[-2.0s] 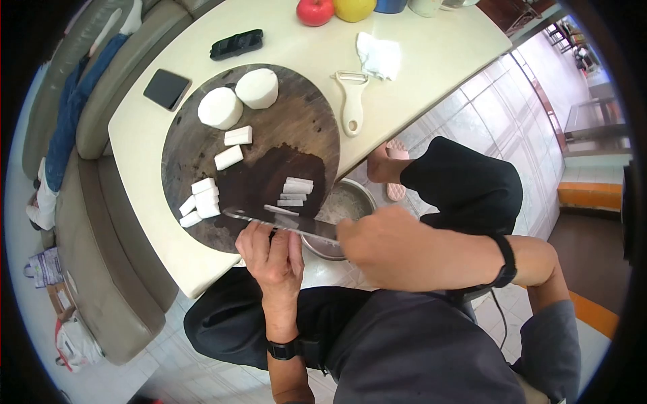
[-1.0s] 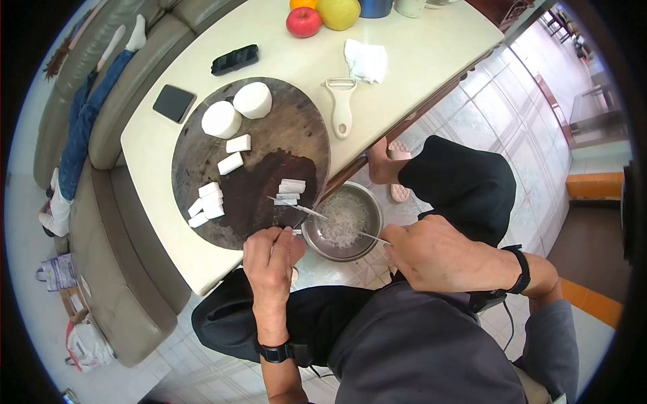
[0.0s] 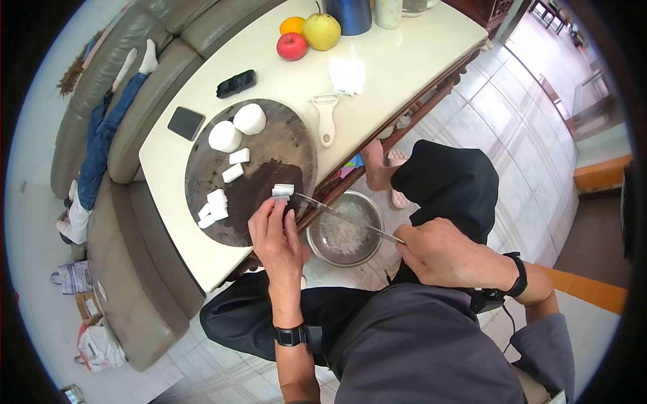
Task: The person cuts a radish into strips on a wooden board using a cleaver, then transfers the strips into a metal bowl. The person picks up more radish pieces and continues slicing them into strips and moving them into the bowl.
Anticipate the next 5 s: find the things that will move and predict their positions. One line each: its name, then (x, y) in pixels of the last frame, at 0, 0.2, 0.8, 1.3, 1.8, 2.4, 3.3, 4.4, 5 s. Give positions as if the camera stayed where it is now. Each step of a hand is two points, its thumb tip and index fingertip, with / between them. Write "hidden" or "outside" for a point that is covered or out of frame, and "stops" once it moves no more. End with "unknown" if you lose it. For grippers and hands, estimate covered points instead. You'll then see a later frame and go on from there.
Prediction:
steel cleaver: (351, 220) (347, 220) (306, 226) (287, 223) (298, 224) (293, 220) (310, 211) (302, 212) (276, 209)
thin white radish slice: (281, 199) (281, 199) (286, 218) (282, 219) (287, 220) (281, 218) hidden hidden hidden
thin white radish slice: (282, 194) (282, 194) (282, 194) (282, 194) (282, 194) (282, 194) (279, 203) (282, 207) (274, 202)
left hand: (289, 215)/(283, 204) (289, 212)/(282, 204) (287, 233)/(283, 225) (286, 238)/(284, 229) (286, 237)/(283, 228) (289, 228)/(278, 219) (289, 220)/(280, 209) (290, 222)/(284, 213) (289, 224)/(283, 215)
right hand: (404, 250)/(414, 248) (403, 253)/(411, 249) (365, 250)/(362, 237) (346, 247)/(341, 232) (362, 246)/(354, 234) (355, 248)/(347, 235) (370, 241)/(368, 226) (363, 241)/(358, 224) (331, 238)/(329, 234)

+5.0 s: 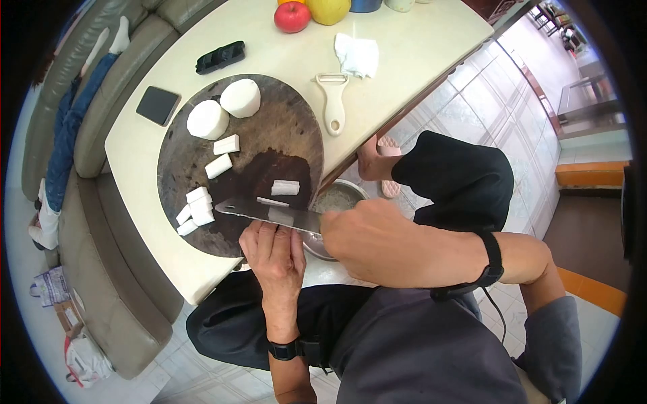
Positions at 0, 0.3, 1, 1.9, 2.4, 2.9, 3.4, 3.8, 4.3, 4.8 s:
steel cleaver: (283, 216) (299, 216) (301, 210) (341, 223) (344, 268) (385, 229) (402, 213) (399, 212) (381, 210) (373, 214)
bunch of thin radish strips: hidden hidden (285, 215) (279, 221) (294, 238) (305, 250) hidden hidden hidden hidden
white radish slice: (285, 190) (285, 190) (285, 190) (285, 190) (285, 190) (285, 190) (285, 190) (285, 190) (286, 189) (267, 215)
white radish slice: (286, 184) (286, 184) (286, 184) (286, 184) (286, 184) (286, 184) (286, 184) (286, 184) (288, 185) (273, 206)
left hand: (293, 229)/(288, 220) (295, 227)/(288, 218) (269, 236)/(256, 223) (274, 254)/(279, 240) (269, 252)/(278, 237) (306, 248)/(304, 237) (321, 233)/(314, 222) (322, 234)/(315, 224) (299, 196)/(278, 181) (276, 224)/(260, 212)
right hand: (354, 250)/(352, 246) (373, 252)/(370, 245) (367, 243)/(370, 239) (397, 247)/(406, 240) (397, 278)/(400, 271) (428, 256)/(435, 263) (440, 245)/(449, 250) (439, 244)/(446, 243) (427, 243)/(434, 240) (418, 244)/(427, 241)

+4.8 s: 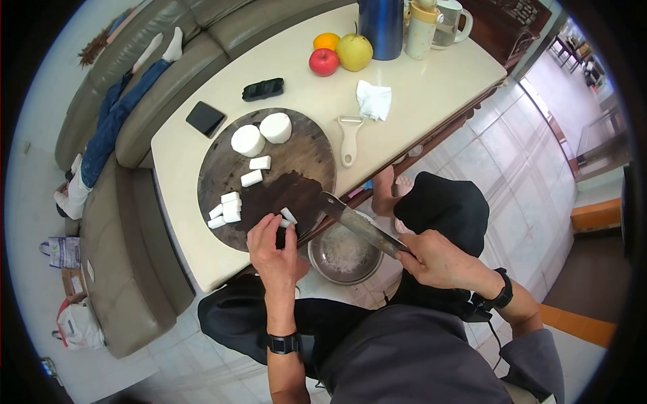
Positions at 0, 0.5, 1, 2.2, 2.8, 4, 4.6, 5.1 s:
steel cleaver: (365, 228) (357, 231) (355, 236) (333, 222) (310, 224) (287, 209) (285, 213) (290, 220)
left hand: (289, 229)/(278, 217) (284, 235)/(270, 217) (278, 243)/(276, 232) (294, 222)/(290, 213) (294, 232)/(292, 220) (294, 234)/(291, 223) (294, 234)/(292, 221) (281, 240)/(279, 228)
right hand: (400, 257)/(410, 257) (392, 259)/(402, 259) (389, 261)/(401, 261) (379, 252)/(386, 248) (364, 259)/(361, 246) (332, 246)/(330, 234) (330, 245)/(328, 242) (347, 254)/(344, 244)

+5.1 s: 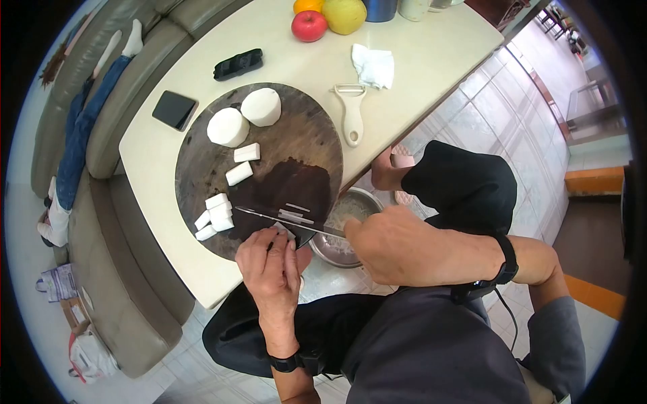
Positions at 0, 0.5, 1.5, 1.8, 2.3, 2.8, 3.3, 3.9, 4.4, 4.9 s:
steel cleaver: (298, 224) (302, 223) (300, 227) (285, 218) (291, 230) (291, 227) (278, 229) (292, 229) (295, 216) (302, 224)
white radish slice: (284, 230) (286, 218) (287, 221) (282, 217) (288, 220) (288, 219) (278, 217) (287, 223) (280, 222) (280, 237)
left hand: (288, 246)/(284, 233) (290, 232)/(286, 224) (292, 237)/(287, 226) (291, 239)/(287, 227) (290, 242)/(286, 229) (289, 240)/(286, 228) (286, 241)/(285, 228) (285, 242)/(284, 230) (284, 246)/(276, 233) (282, 248)/(277, 241)
right hand: (373, 257)/(368, 246) (372, 257)/(369, 245) (367, 260)/(364, 246) (351, 256)/(350, 250) (357, 264)/(354, 251) (362, 261)/(358, 250) (341, 262)/(335, 247) (362, 259)/(357, 248) (364, 252)/(361, 246) (365, 260)/(364, 249)

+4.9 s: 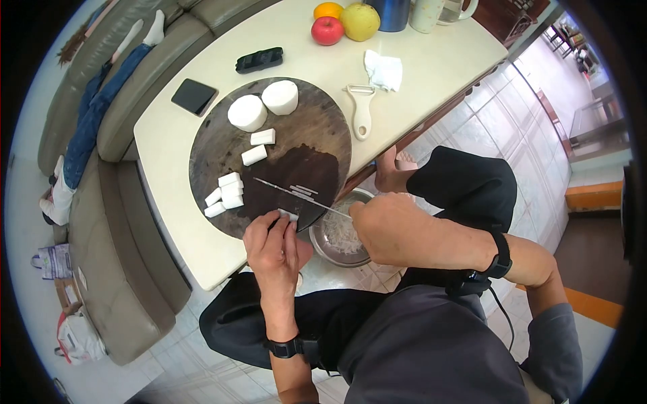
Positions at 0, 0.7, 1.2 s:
steel cleaver: (310, 201) (311, 225) (299, 217)
right hand: (368, 240)/(367, 229) (378, 254)/(373, 244) (366, 247)/(361, 237)

